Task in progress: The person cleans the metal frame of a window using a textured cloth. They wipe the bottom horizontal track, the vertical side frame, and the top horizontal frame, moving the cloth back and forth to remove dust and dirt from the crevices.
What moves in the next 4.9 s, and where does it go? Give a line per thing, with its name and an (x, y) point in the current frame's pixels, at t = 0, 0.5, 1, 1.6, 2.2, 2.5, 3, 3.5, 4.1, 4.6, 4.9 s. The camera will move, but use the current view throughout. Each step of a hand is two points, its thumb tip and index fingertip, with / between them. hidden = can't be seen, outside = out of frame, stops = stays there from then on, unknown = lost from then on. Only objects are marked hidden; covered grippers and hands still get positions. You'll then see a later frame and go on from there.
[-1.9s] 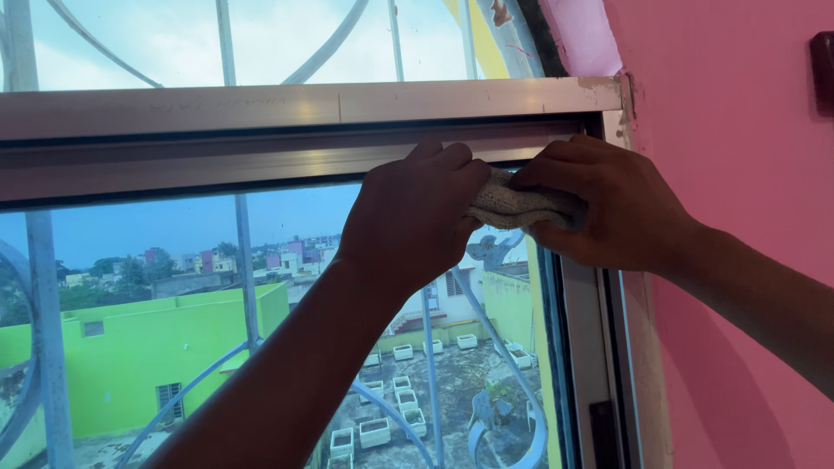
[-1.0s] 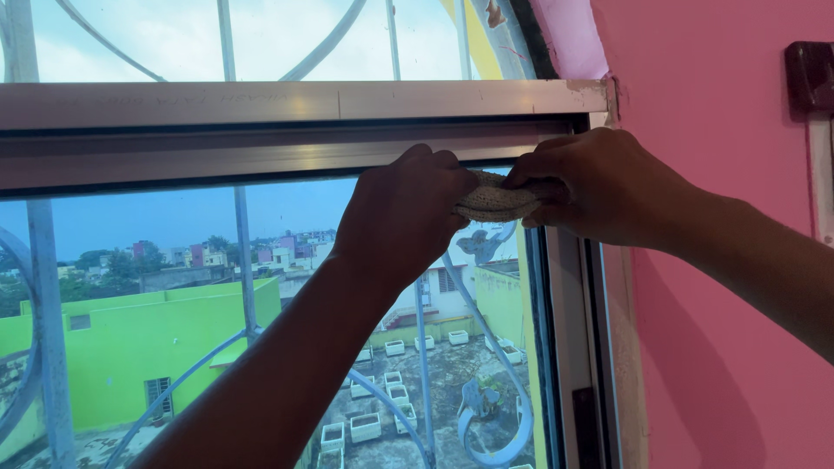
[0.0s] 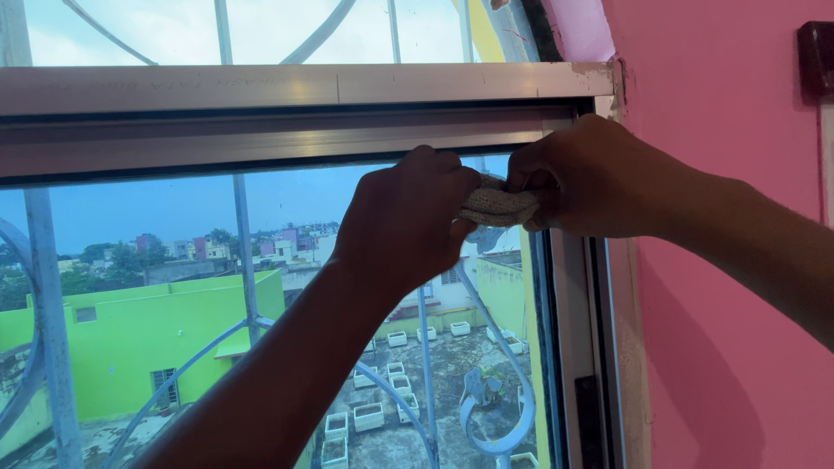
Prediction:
folded beige textured cloth: (499, 205) (501, 208) (503, 210) (497, 215) (512, 177) (496, 167) (484, 172) (489, 184) (489, 197) (492, 205) (488, 212)
left hand: (469, 230)/(472, 191) (473, 235)/(471, 198) (467, 232)/(473, 199) (436, 220)/(464, 193) (457, 187)/(480, 145) (445, 173)/(467, 129) (449, 187)/(456, 157) (446, 202)/(448, 180) (459, 223)/(465, 187) (457, 236)/(462, 197) (458, 240)/(462, 202)
right hand: (528, 226)/(517, 192) (535, 231)/(522, 194) (534, 230)/(526, 194) (524, 234)/(508, 197) (528, 187)/(507, 147) (517, 174)/(506, 130) (525, 194)/(499, 147) (528, 203)/(504, 168) (529, 215)/(503, 177) (529, 222)/(514, 188) (531, 229)/(517, 196)

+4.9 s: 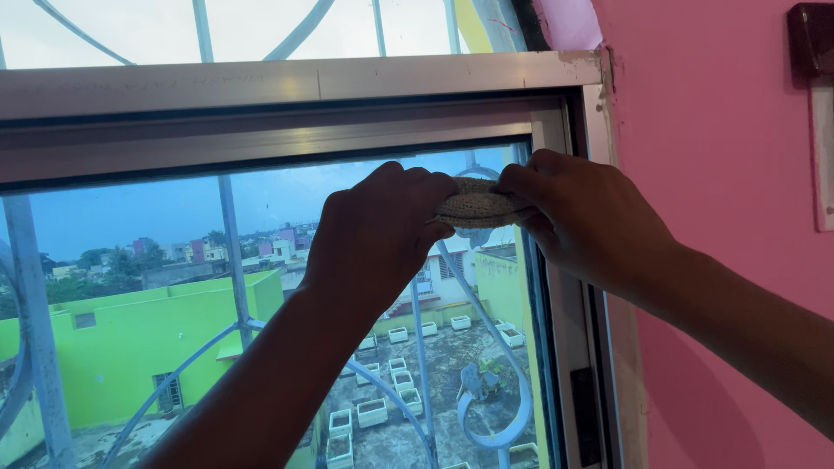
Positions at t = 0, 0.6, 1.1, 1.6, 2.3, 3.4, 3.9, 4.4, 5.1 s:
folded beige textured cloth: (478, 205) (478, 210) (476, 216) (478, 224) (478, 235) (476, 248) (478, 255) (483, 259) (486, 267)
left hand: (447, 234)/(451, 195) (452, 243)/(453, 199) (452, 249)/(453, 205) (455, 259)/(452, 217) (448, 269)/(447, 226) (449, 286)/(444, 242) (448, 293)/(448, 248) (450, 297)/(449, 254) (448, 307)/(454, 265)
right hand: (522, 220)/(507, 187) (523, 226)/(512, 198) (526, 232)/(513, 203) (526, 240)/(514, 214) (529, 254)/(514, 224) (529, 271)/(508, 241) (524, 277)/(519, 240) (533, 279)/(526, 246) (537, 282)/(526, 253)

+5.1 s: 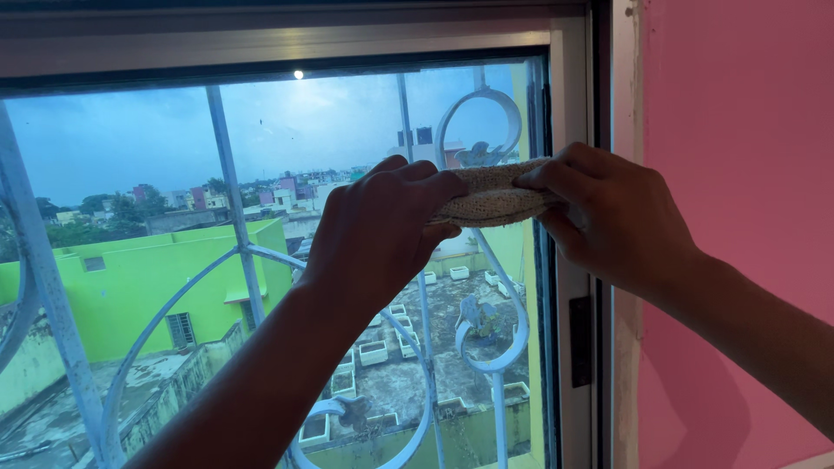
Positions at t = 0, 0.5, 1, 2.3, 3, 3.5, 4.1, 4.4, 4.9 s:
folded beige textured cloth: (493, 195) (495, 209) (496, 219) (499, 238) (508, 247) (513, 256) (510, 282) (511, 292) (512, 309)
left hand: (452, 235)/(460, 191) (461, 247)/(464, 203) (462, 259)/(463, 215) (463, 281)/(466, 234) (474, 292)/(474, 243) (481, 296)/(476, 252) (477, 319)/(476, 279) (479, 330)/(477, 289) (482, 355)/(478, 310)
right hand: (545, 213)/(536, 182) (546, 227)/(540, 195) (546, 237)/(538, 206) (546, 255)/(541, 230) (558, 265)/(550, 236) (564, 275)/(556, 244) (564, 302)/(556, 268) (566, 310)/(557, 277) (566, 325)/(557, 293)

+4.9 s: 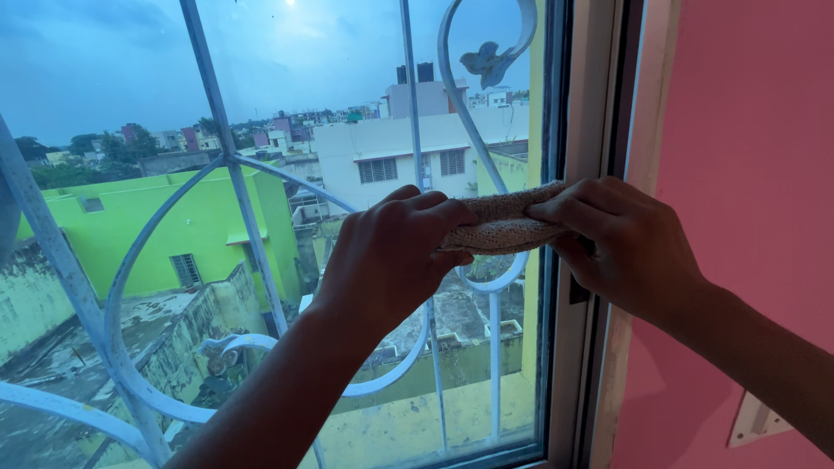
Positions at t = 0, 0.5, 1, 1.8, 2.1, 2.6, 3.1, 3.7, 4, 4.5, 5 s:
folded beige textured cloth: (500, 223) (505, 246) (504, 262) (511, 275) (510, 283) (510, 293) (511, 306) (513, 331) (516, 339) (521, 353) (517, 371)
left hand: (470, 262)/(468, 221) (475, 285)/(471, 245) (474, 301)/(471, 262) (480, 316)/(475, 277) (481, 323)/(476, 285) (484, 333)/(476, 295) (484, 347)/(477, 309) (487, 374)/(480, 335) (492, 382)/(482, 344) (499, 395)/(488, 356) (495, 414)/(487, 374)
right hand: (549, 240)/(543, 210) (553, 262)/(545, 234) (554, 277)/(544, 248) (563, 289)/(555, 265) (564, 294)/(557, 269) (566, 300)/(553, 275) (565, 314)/(550, 288) (568, 335)/(554, 315) (567, 340)/(555, 320) (572, 355)/(561, 337) (567, 373)/(556, 355)

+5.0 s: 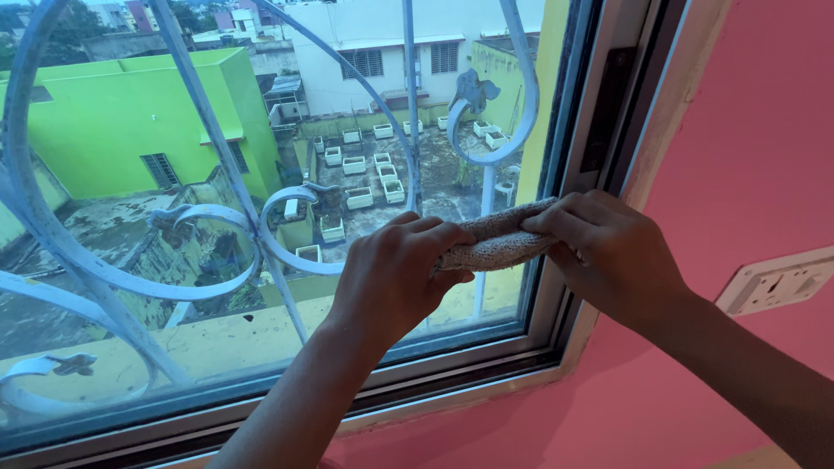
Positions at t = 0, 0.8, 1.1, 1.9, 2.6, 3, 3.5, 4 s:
folded beige textured cloth: (496, 240) (492, 261) (484, 269) (484, 296) (482, 313) (482, 317) (483, 323) (483, 334)
left hand: (472, 278)/(466, 242) (466, 296)/(462, 262) (460, 304)/(456, 268) (458, 331)/(461, 295) (455, 343)/(459, 308) (456, 348)/(458, 314) (454, 350)/(460, 322) (458, 361)/(460, 332)
right hand: (547, 243)/(539, 225) (540, 267)/(530, 247) (533, 274)/(522, 253) (530, 302)/(511, 281) (529, 324)/(510, 295) (529, 322)/(509, 297) (529, 326)/(508, 305) (526, 335)/(507, 315)

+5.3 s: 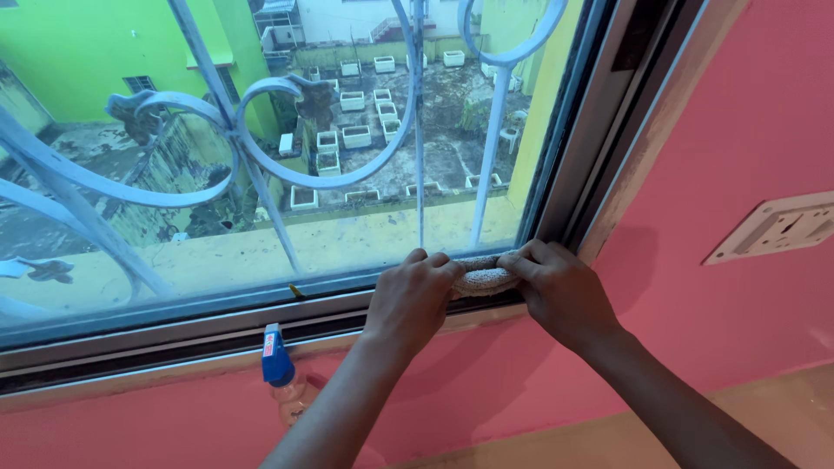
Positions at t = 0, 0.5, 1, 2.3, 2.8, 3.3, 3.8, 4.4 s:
folded beige textured cloth: (481, 276) (489, 257) (498, 152) outside outside outside outside outside
left hand: (451, 293)/(461, 271) (446, 284)/(454, 255) (444, 152)/(458, 121) outside unknown
right hand: (519, 279)/(504, 260) (527, 263)/(513, 249) (497, 201)/(498, 114) outside outside outside outside outside

